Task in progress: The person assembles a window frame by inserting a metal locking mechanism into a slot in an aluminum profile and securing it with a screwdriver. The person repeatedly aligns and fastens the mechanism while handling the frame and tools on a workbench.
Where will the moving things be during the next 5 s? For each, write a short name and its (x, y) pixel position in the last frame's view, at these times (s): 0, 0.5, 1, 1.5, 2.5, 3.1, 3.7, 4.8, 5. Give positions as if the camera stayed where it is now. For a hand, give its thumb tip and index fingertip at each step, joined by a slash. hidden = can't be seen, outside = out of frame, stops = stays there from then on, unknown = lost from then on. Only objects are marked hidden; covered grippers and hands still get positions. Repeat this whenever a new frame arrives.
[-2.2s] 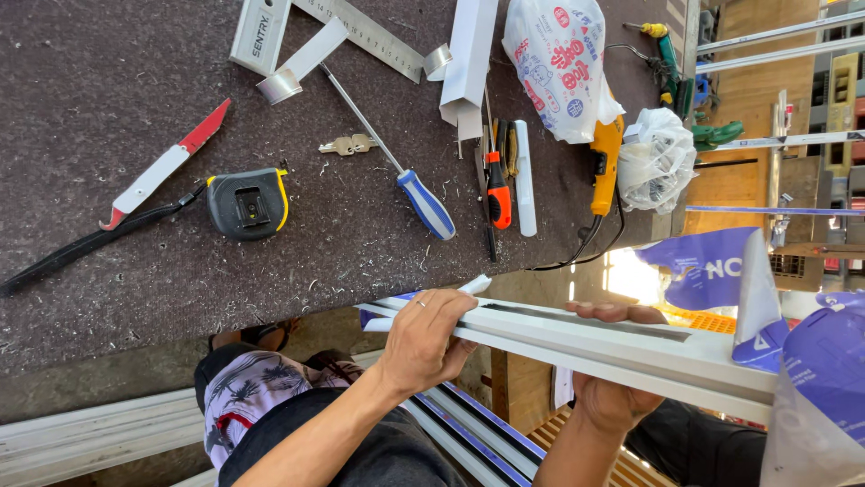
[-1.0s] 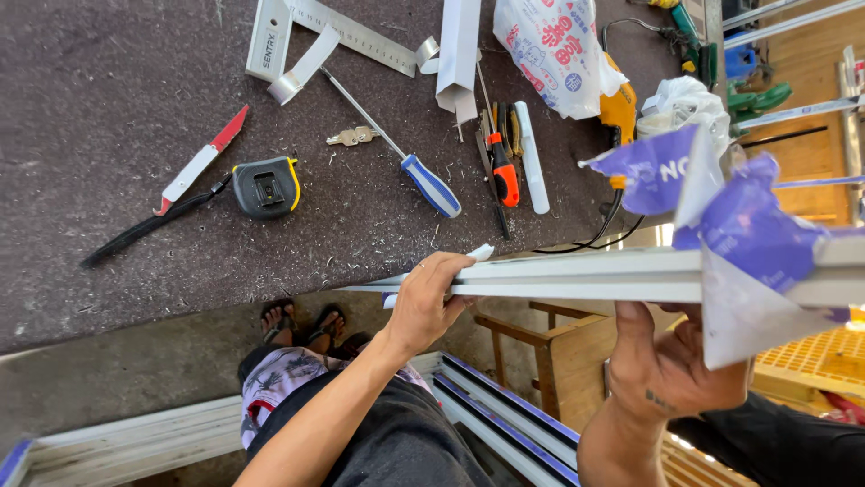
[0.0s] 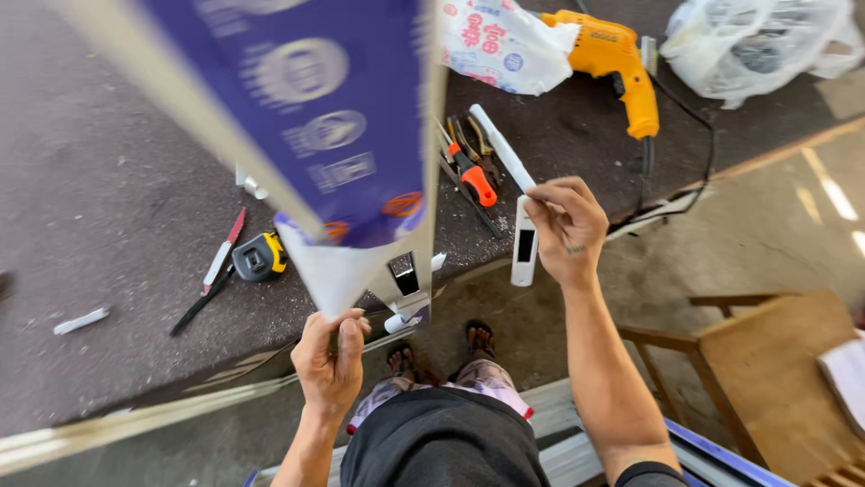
white aluminum window frame: (365, 203) (232, 315) (303, 335) (295, 354) (283, 387) (296, 394) (316, 380) (254, 383) (256, 385)
white window lock mechanism: (524, 241) (583, 169) stops
orange and black screwdriver: (458, 156) (458, 156) (458, 156) (458, 156) (458, 156) (458, 156) (458, 156) (546, 301) (523, 297)
flat metal file with black handle: (468, 198) (468, 198) (468, 198) (468, 198) (454, 293) (451, 281) (511, 273) (435, 199) (435, 199)
left hand: (356, 320)/(358, 310) (366, 344)/(304, 339) (573, 378)/(571, 396) unknown
right hand: (527, 198)/(531, 190) (531, 150)/(524, 152) (509, 264)/(503, 252) (471, 239)/(472, 215) (489, 326)/(464, 305) (485, 308)/(457, 296) (523, 292)/(506, 279) (597, 328)/(567, 300) (573, 332)/(543, 301)

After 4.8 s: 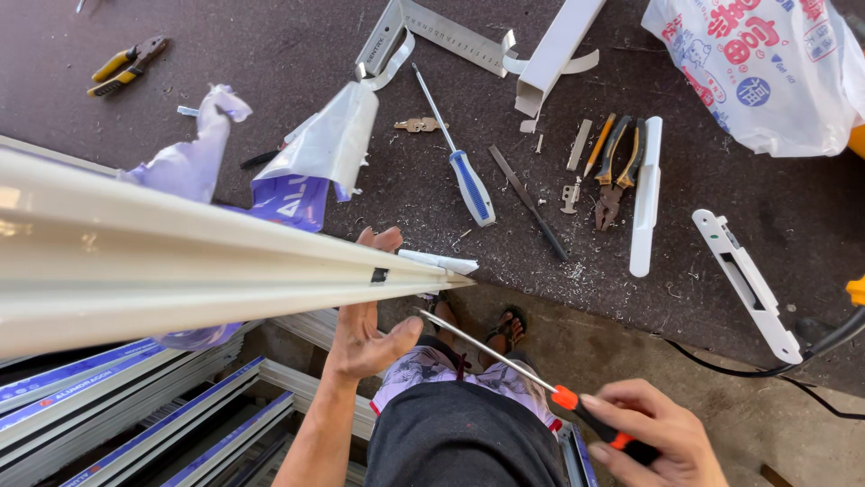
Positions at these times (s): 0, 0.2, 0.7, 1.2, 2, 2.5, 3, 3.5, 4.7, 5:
white aluminum window frame: (243, 271) (246, 272) (263, 296) (261, 284) (259, 266) (249, 291) (251, 301) (251, 309) (243, 301) (243, 302)
orange and black screwdriver: (557, 392) (531, 374) (543, 345) (531, 367) (532, 368) (533, 355) (533, 366) (538, 362) (520, 384) (531, 350)
left hand: (417, 322)/(368, 239) (426, 316)/(370, 236) (442, 291)/(426, 268) (442, 290)/(422, 264) (439, 289)/(417, 261) (437, 289)/(388, 241) (435, 290)/(382, 243) (434, 291)/(392, 252) (435, 290)/(380, 242) (431, 287)/(381, 244)
right hand: (598, 451)/(589, 402) (566, 436)/(559, 384) (597, 404)/(570, 351) (571, 429)/(557, 376) (573, 432)/(561, 377) (578, 411)/(560, 358) (575, 427)/(558, 377) (591, 429)/(563, 371) (572, 446)/(555, 400) (592, 410)/(563, 363)

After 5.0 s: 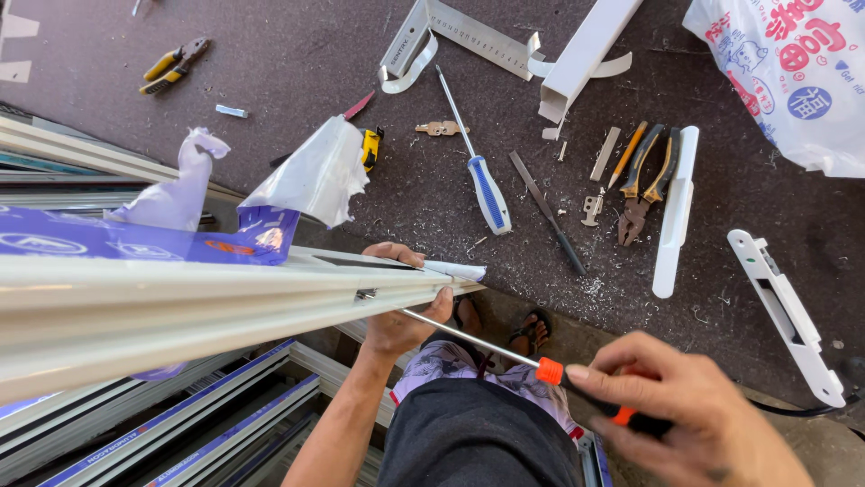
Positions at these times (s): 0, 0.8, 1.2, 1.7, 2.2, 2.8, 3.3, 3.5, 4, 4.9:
white aluminum window frame: (264, 298) (261, 285) (267, 275) (268, 271) (271, 267) (279, 230) (291, 207) (299, 199) (321, 195) (306, 156)
orange and black screwdriver: (541, 367) (537, 367) (533, 386) (538, 387) (541, 348) (535, 371) (546, 365) (547, 370) (560, 352) (560, 371)
left hand: (447, 292)/(397, 247) (447, 290)/(401, 247) (450, 287)/(416, 251) (451, 286)/(425, 263) (450, 287)/(410, 247) (455, 285)/(423, 253) (459, 285)/(452, 278) (459, 284)/(449, 273) (461, 287)/(446, 270) (455, 275)/(397, 232)
right hand: (603, 432)/(575, 381) (595, 437)/(573, 383) (576, 451)/(566, 403) (571, 442)/(562, 395) (596, 393)/(568, 360) (575, 430)/(566, 386) (584, 418)/(572, 374) (587, 432)/(577, 384) (605, 406)/(584, 363) (601, 430)/(592, 387)

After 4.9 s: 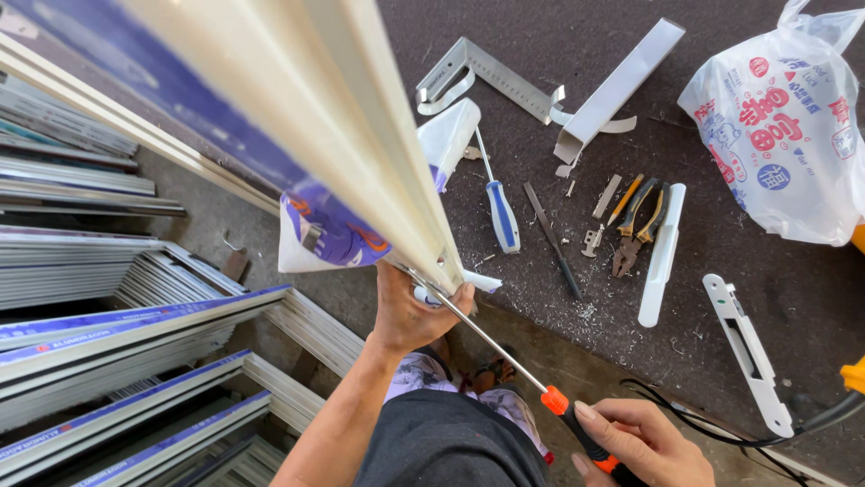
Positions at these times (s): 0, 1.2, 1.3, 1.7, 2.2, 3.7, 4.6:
white aluminum window frame: (351, 156) (344, 149) (342, 147) (347, 144) (357, 146) (378, 143) (378, 146)
orange and black screwdriver: (547, 394) (548, 354) (535, 369) (529, 365) (523, 377) (517, 355) (526, 343)
left hand: (467, 287)/(422, 239) (466, 287)/(439, 254) (464, 284)/(430, 249) (465, 282)/(423, 237) (466, 280)/(422, 227) stops
right hand: (581, 454)/(578, 409) (590, 411)/(579, 372) (569, 420)/(566, 384) (555, 411)/(555, 382) (543, 418)/(547, 391) (532, 399)/(540, 369) (546, 377)/(547, 356)

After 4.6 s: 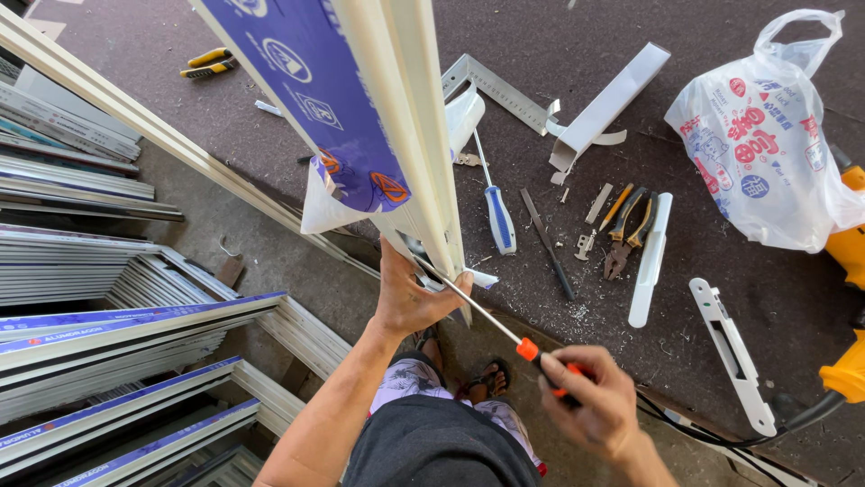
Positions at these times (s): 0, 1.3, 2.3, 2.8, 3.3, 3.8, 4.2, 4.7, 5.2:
white aluminum window frame: (385, 149) (272, 254) (260, 270) (265, 269) (269, 262) (282, 248) (310, 223) (365, 199) (487, 178)
white window lock mechanism: (733, 356) (733, 356) (733, 356) (733, 356) (733, 356) (733, 356) (733, 356) (733, 356) (737, 333)
orange and black screwdriver: (522, 345) (497, 371) (511, 356) (504, 379) (509, 381) (523, 360) (571, 399) (691, 326) (681, 316)
left hand: (467, 277)/(423, 223) (446, 304)/(411, 255) (440, 306)/(412, 263) (442, 306)/(412, 262) (446, 306)/(411, 259) (449, 303)/(421, 262) (456, 303)/(435, 277) (440, 294)/(419, 247) (399, 301)/(393, 281)
right hand: (541, 379)/(542, 356) (506, 419)/(510, 388) (526, 399)/(522, 375) (516, 431)/(514, 397) (515, 430)/(518, 396) (547, 412)/(534, 374) (571, 459)/(581, 417) (656, 360)/(690, 347) (759, 358)/(775, 354)

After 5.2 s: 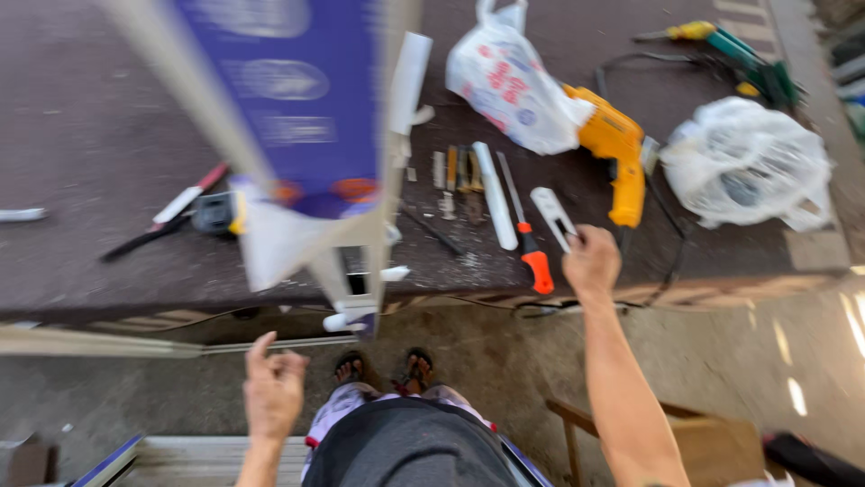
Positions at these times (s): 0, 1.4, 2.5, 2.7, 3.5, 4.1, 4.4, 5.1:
white aluminum window frame: (324, 189) (473, 208) (482, 237) (472, 246) (442, 285) (473, 314) (461, 306) (445, 298)
white window lock mechanism: (556, 219) (398, 261) (408, 273) hidden hidden hidden hidden hidden
left hand: (301, 344)/(280, 331) (396, 298)/(368, 248) (403, 300)/(379, 258) (407, 311)/(376, 261) (401, 330)/(362, 260) (408, 327)/(379, 272) (406, 333)/(380, 271) (402, 334)/(377, 277)
right hand: (571, 231)/(577, 224) (424, 273)/(442, 276) (464, 271)/(506, 217) (428, 281)/(453, 228) (454, 328)/(511, 238) (566, 349)/(559, 289) (491, 340)/(525, 272) (405, 341)/(459, 252)

